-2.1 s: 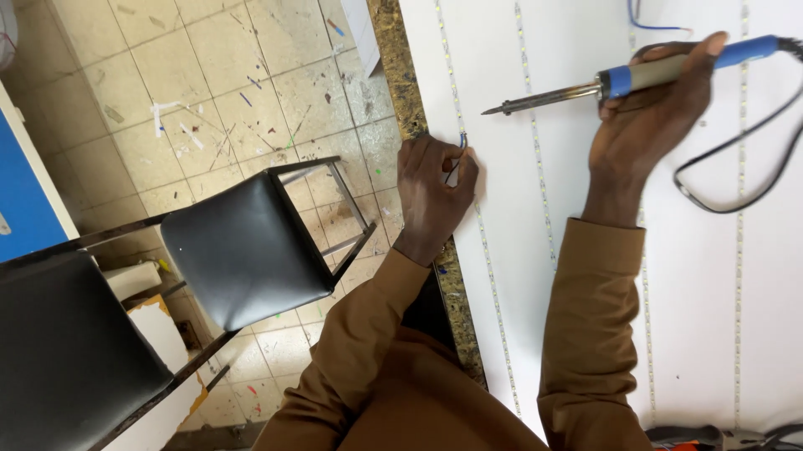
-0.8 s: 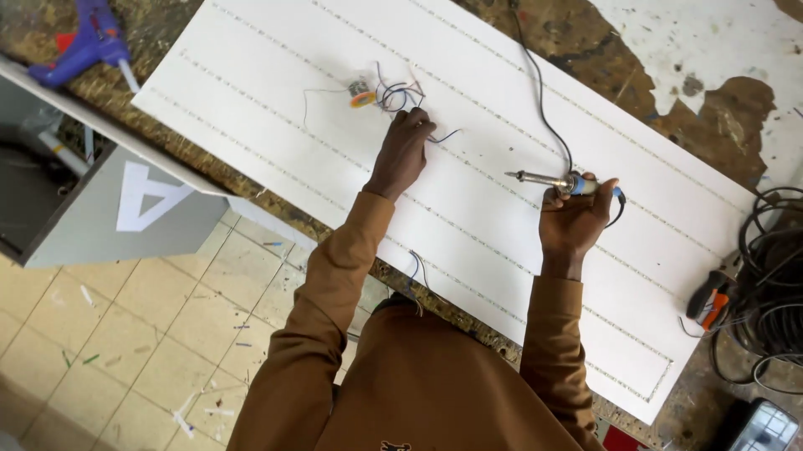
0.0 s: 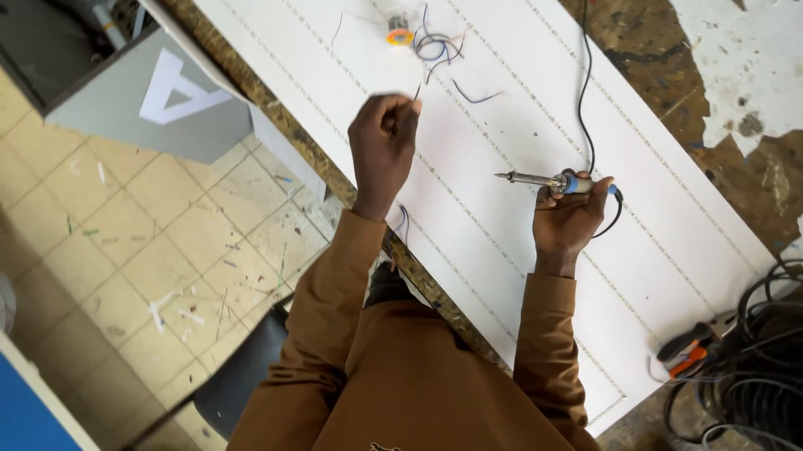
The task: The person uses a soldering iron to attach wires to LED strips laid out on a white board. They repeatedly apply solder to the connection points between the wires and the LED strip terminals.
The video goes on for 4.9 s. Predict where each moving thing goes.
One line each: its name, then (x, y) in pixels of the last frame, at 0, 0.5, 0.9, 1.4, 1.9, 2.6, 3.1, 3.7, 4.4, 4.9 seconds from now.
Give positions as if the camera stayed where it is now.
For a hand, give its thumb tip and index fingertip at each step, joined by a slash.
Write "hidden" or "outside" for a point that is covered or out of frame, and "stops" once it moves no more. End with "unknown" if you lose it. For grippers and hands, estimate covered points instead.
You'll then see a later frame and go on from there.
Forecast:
blue and grey soldering iron: (567, 184) (541, 109) (512, 102) (503, 108) (499, 111) (503, 109) (505, 109) (512, 105) (524, 103) (534, 106)
short black wire: (417, 96) (442, 185) (438, 179) (438, 174) (437, 175) (437, 174) (437, 174) (437, 173) (435, 171) (436, 182)
left hand: (417, 104)/(413, 112) (442, 183)/(443, 190) (437, 172)/(438, 186) (435, 169)/(438, 184) (433, 171)/(438, 185) (434, 171)/(437, 185) (434, 171)/(436, 184) (434, 172)/(436, 184) (433, 181)/(436, 174) (431, 185)/(435, 178)
right hand: (609, 179)/(580, 179) (581, 88)/(548, 99) (551, 71)/(520, 91) (535, 77)/(511, 102) (531, 82)/(508, 104) (536, 81)/(512, 101) (539, 80)/(514, 99) (547, 77)/(519, 96) (572, 70)/(534, 92) (582, 87)/(544, 95)

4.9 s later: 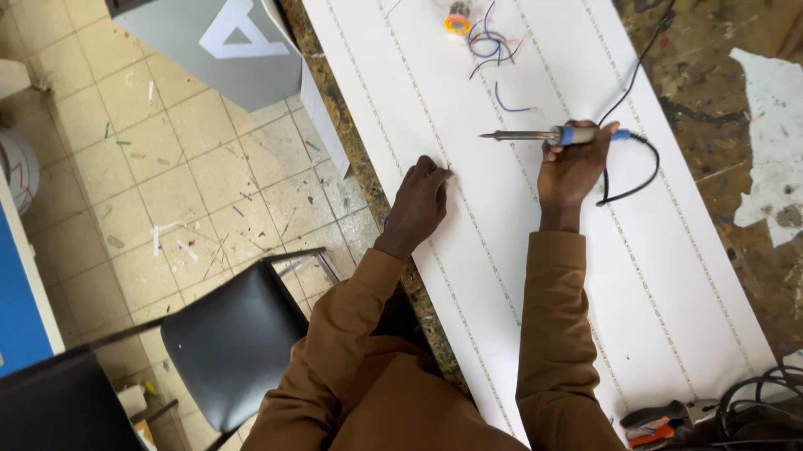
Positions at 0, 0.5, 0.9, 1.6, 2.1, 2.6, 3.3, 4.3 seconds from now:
blue and grey soldering iron: (567, 135) (597, 189) (580, 205) (576, 199) (560, 139) (540, 132) stops
short blue wire: (506, 106) (506, 106) (479, 107) (452, 172) (459, 177) (454, 167) stops
left hand: (444, 184)/(450, 179) (505, 99)/(486, 102) (485, 98)/(482, 99) (446, 176)/(445, 181) (460, 175)/(459, 185) (456, 166)/(452, 180) stops
right hand: (621, 129)/(581, 127) (640, 202)/(610, 184) (622, 217)/(595, 199) (628, 202)/(591, 191) (615, 130)/(574, 132) (586, 110)/(552, 127) (579, 111)/(549, 128) (579, 111)/(548, 127)

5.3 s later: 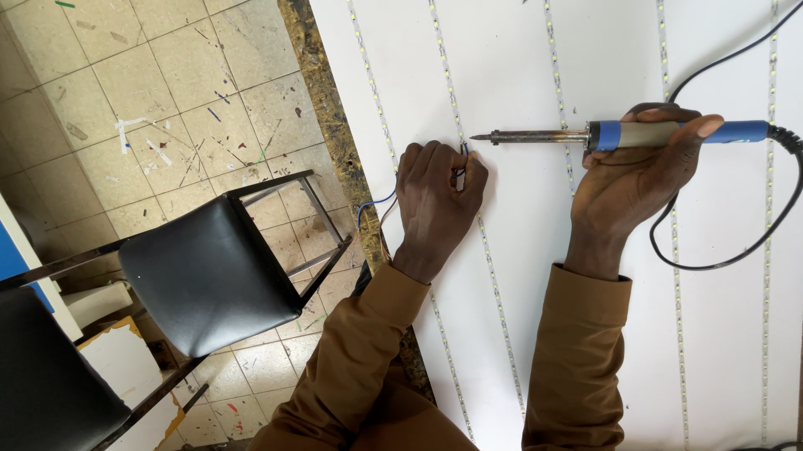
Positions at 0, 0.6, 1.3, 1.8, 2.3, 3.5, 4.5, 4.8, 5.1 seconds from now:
blue and grey soldering iron: (617, 135) (620, 135) (624, 138) (624, 141) (649, 153) (659, 136) (678, 149) (689, 151) (750, 170)
short blue wire: (462, 163) (461, 163) (457, 186) stops
short black wire: outside outside outside outside outside outside outside (484, 51) (553, 163)
left hand: (466, 154)/(458, 178) (466, 155)/(458, 179) (486, 267)/(483, 216) (402, 179)/(413, 167) (465, 70)/(477, 57) (470, 53)/(478, 43) outside (499, 29)/(512, 11) (550, 165)/(539, 168)
right hand: (716, 130)/(642, 124) (721, 130)/(645, 123) (738, 133)/(651, 125) (718, 153)/(650, 133) (726, 187)/(667, 150) (735, 175)/(688, 132) (743, 177)/(699, 155) (750, 182)/(717, 142) outside/(791, 162)

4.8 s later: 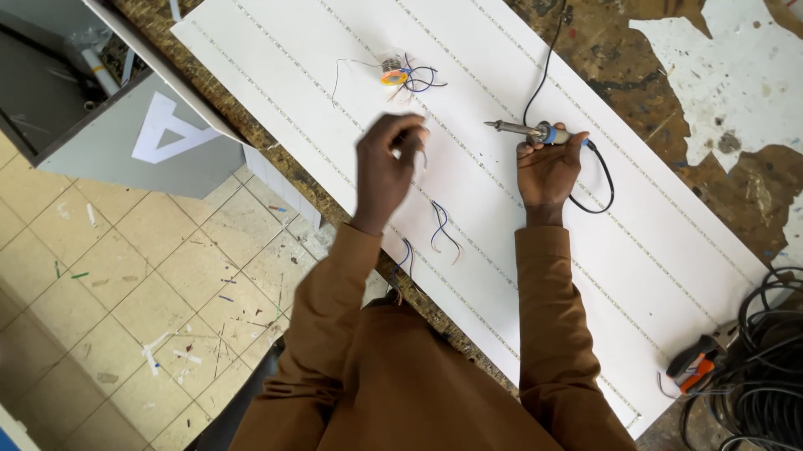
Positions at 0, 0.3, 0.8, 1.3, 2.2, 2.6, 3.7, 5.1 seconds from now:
blue and grey soldering iron: (550, 134) (586, 127) (574, 108) (567, 112) stops
short black wire: (422, 140) (480, 173) (486, 166) stops
left hand: (422, 130)/(424, 121) (484, 175)/(479, 179) (489, 167)/(489, 169) (488, 169)/(489, 179) stops
right hand: (588, 132)/(557, 124) (628, 122)/(599, 113) (628, 91)/(590, 94) (613, 86)/(574, 103) (603, 88)/(569, 107) (604, 88)/(570, 107) (605, 89)/(569, 107) (612, 91)/(574, 103)

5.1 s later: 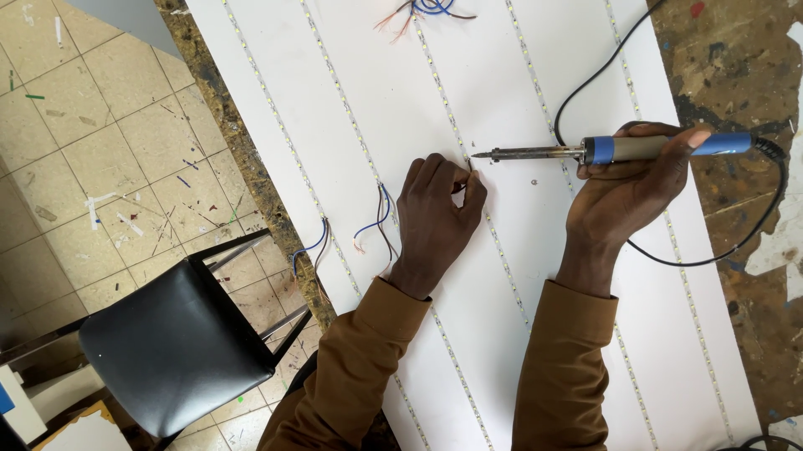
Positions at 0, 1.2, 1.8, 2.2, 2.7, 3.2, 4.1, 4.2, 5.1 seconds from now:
blue and grey soldering iron: (610, 149) (614, 129) (637, 121) (639, 128) (624, 146) (614, 160) stops
short black wire: (469, 172) (458, 196) stops
short blue wire: hidden hidden outside (472, 187) (469, 179) stops
left hand: (469, 176)/(463, 191) (415, 81)/(435, 49) (448, 0)/outside (467, 183)/(475, 195) (461, 181)/(459, 193) stops
right hand: (701, 144)/(631, 134) (682, 138)/(637, 129) (696, 124)/(659, 131) (705, 128)/(658, 129) (711, 137)/(652, 137) (701, 146)/(643, 158) (682, 145)/(624, 166) (682, 143)/(624, 168) (693, 148)/(631, 155)

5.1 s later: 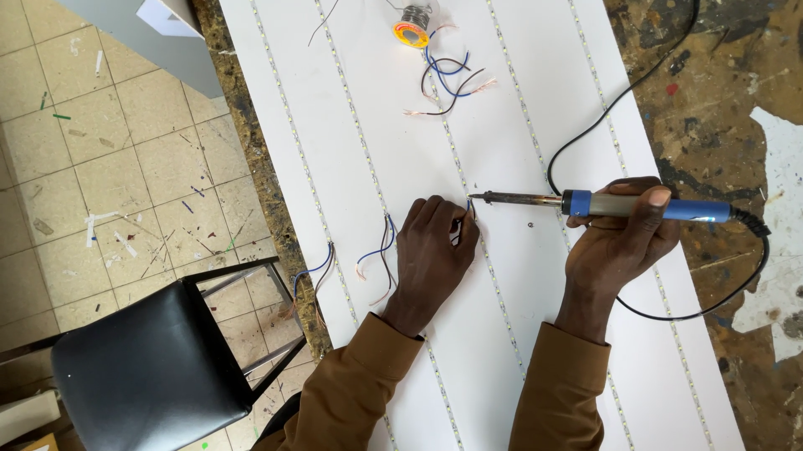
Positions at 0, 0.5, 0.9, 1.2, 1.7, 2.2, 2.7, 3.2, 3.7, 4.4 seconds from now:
blue and grey soldering iron: (593, 204) (598, 204) (600, 203) (617, 201) (750, 233) (686, 187) (699, 194) (717, 206) (721, 209) (721, 212)
short blue wire: (469, 210) (468, 210) (468, 211) (465, 216) (462, 228) (462, 228) (462, 228) hidden hidden hidden
short black wire: (452, 104) (452, 104) (452, 104) (452, 104) (452, 104) (466, 79) (532, 38) (550, 205) (541, 206) (545, 235)
short blue wire: (445, 86) (445, 86) (445, 86) (445, 86) (445, 86) (480, 54) (535, 1) (561, 178) (532, 218) hidden
left hand: (464, 216)/(458, 227) (464, 215)/(459, 226) (464, 214)/(457, 227) (463, 219)/(461, 216) (589, 249)/(622, 209) (472, 123)/(489, 109) (531, 46)/(539, 48) (560, 137)/(558, 119) (517, 202)/(531, 188) (544, 222)/(558, 220)
right hand: (663, 194)/(612, 200) (675, 196)/(629, 195) (675, 197)/(625, 196) (699, 202)/(641, 193) outside/(779, 239) (745, 231)/(713, 202) (764, 233)/(729, 203) (775, 246)/(743, 216) (778, 248)/(747, 218) (785, 253)/(754, 223)

